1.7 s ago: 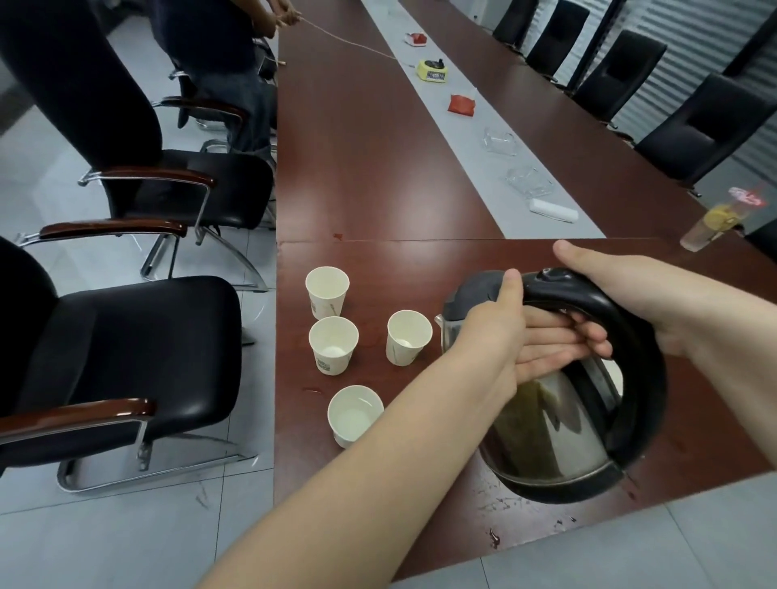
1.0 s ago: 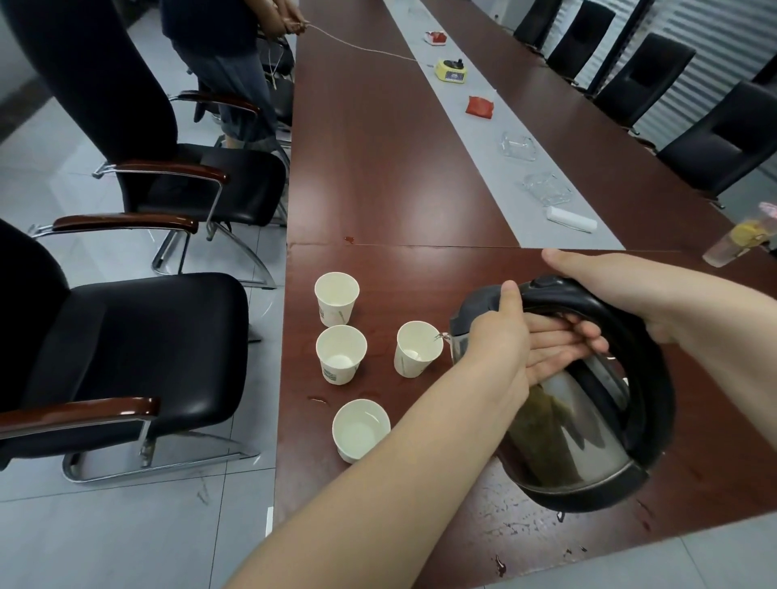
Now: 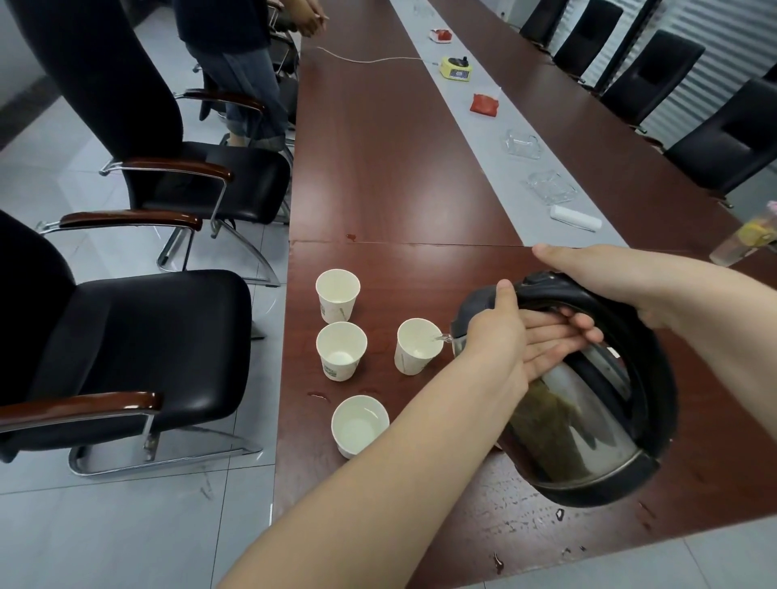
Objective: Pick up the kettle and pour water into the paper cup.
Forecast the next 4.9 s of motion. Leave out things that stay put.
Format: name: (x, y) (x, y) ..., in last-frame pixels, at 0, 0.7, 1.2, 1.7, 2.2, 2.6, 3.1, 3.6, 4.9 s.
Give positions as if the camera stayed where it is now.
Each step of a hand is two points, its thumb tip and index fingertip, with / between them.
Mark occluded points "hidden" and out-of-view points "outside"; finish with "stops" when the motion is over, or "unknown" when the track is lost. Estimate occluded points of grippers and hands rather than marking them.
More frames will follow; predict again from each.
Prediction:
steel kettle with black handle: (572, 391) (570, 385) (568, 375) (565, 376) (563, 377) (565, 380) (586, 376) hidden hidden
left hand: (504, 286)/(567, 330) (504, 284)/(563, 327) (497, 281)/(558, 320) (496, 282)/(555, 321) (494, 284)/(553, 322) (498, 284)/(558, 324) (548, 265)/(610, 322) unknown
right hand: (522, 246)/(563, 312) (516, 246)/(554, 309) (500, 245)/(543, 300) (501, 243)/(542, 300) (502, 243)/(544, 303) (508, 243)/(553, 306) (575, 226)/(623, 315) unknown

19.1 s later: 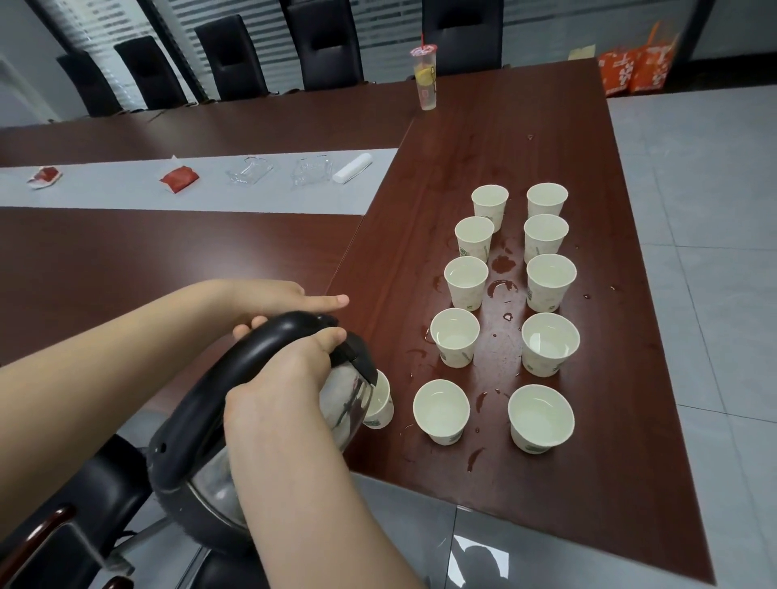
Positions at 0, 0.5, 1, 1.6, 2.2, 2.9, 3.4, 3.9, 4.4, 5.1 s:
steel kettle with black handle: (261, 431) (281, 450) (253, 495) (404, 548) outside outside (743, 12) (607, 50) (537, 101) (534, 111)
left hand: (355, 307)/(291, 340) (320, 315)/(269, 381) (239, 326)/(180, 473) (383, 329)/(384, 497) outside outside outside (602, 21)/(630, 43) (537, 86)/(571, 97) (541, 95)/(560, 109)

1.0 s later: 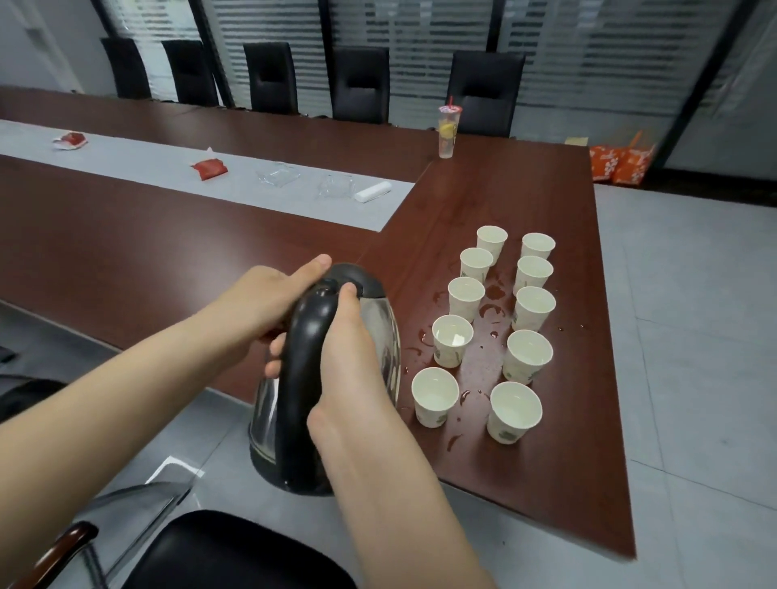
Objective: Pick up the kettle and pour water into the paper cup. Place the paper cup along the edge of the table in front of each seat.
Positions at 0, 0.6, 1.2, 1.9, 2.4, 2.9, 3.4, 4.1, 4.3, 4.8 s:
steel kettle with black handle: (323, 380) (454, 383) outside outside (693, 138) (597, 142) (539, 169) (536, 176) (532, 180) (534, 183)
left hand: (338, 260)/(298, 338) (466, 251)/(448, 350) outside outside (686, 102)/(694, 129) (596, 121)/(615, 141) (541, 157)/(566, 171) (543, 165)/(556, 179) (545, 163)/(549, 180) (562, 218)/(569, 219)
right hand: (335, 278)/(260, 329) (483, 259)/(423, 337) outside outside (707, 100)/(726, 125) (603, 123)/(616, 140) (548, 157)/(564, 173) (548, 167)/(555, 176) (548, 165)/(538, 185) (586, 164)/(585, 173)

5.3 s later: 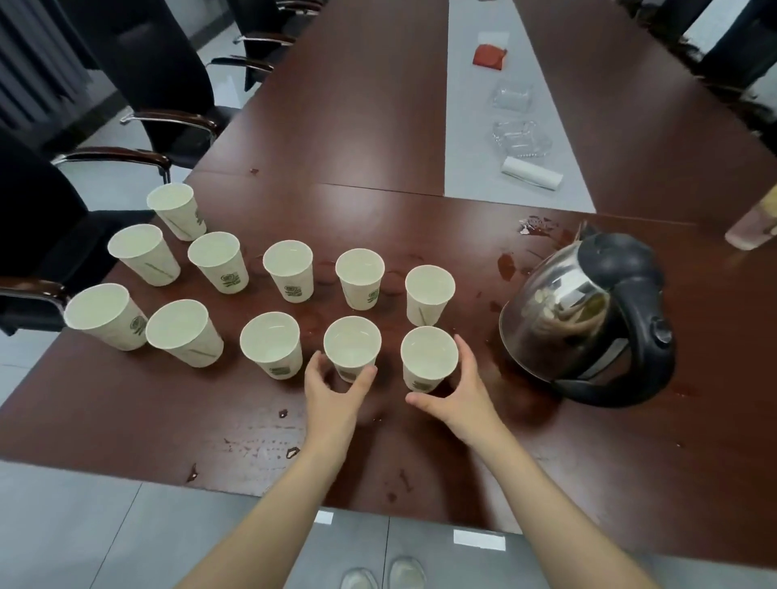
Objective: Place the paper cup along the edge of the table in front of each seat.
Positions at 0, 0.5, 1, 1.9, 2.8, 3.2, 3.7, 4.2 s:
white paper cup with green print: (352, 349) (354, 348) (353, 345) (290, 335) outside outside outside outside
white paper cup with green print: (429, 359) (429, 357) (429, 353) (451, 322) outside outside outside outside
left hand: (379, 367)/(326, 349) (389, 355)/(346, 328) (391, 350)/(349, 316) (337, 358)/(273, 292) outside outside outside outside
right hand: (402, 400)/(451, 336) (398, 379)/(428, 333) (407, 374)/(427, 329) (440, 374)/(434, 281) outside outside outside outside

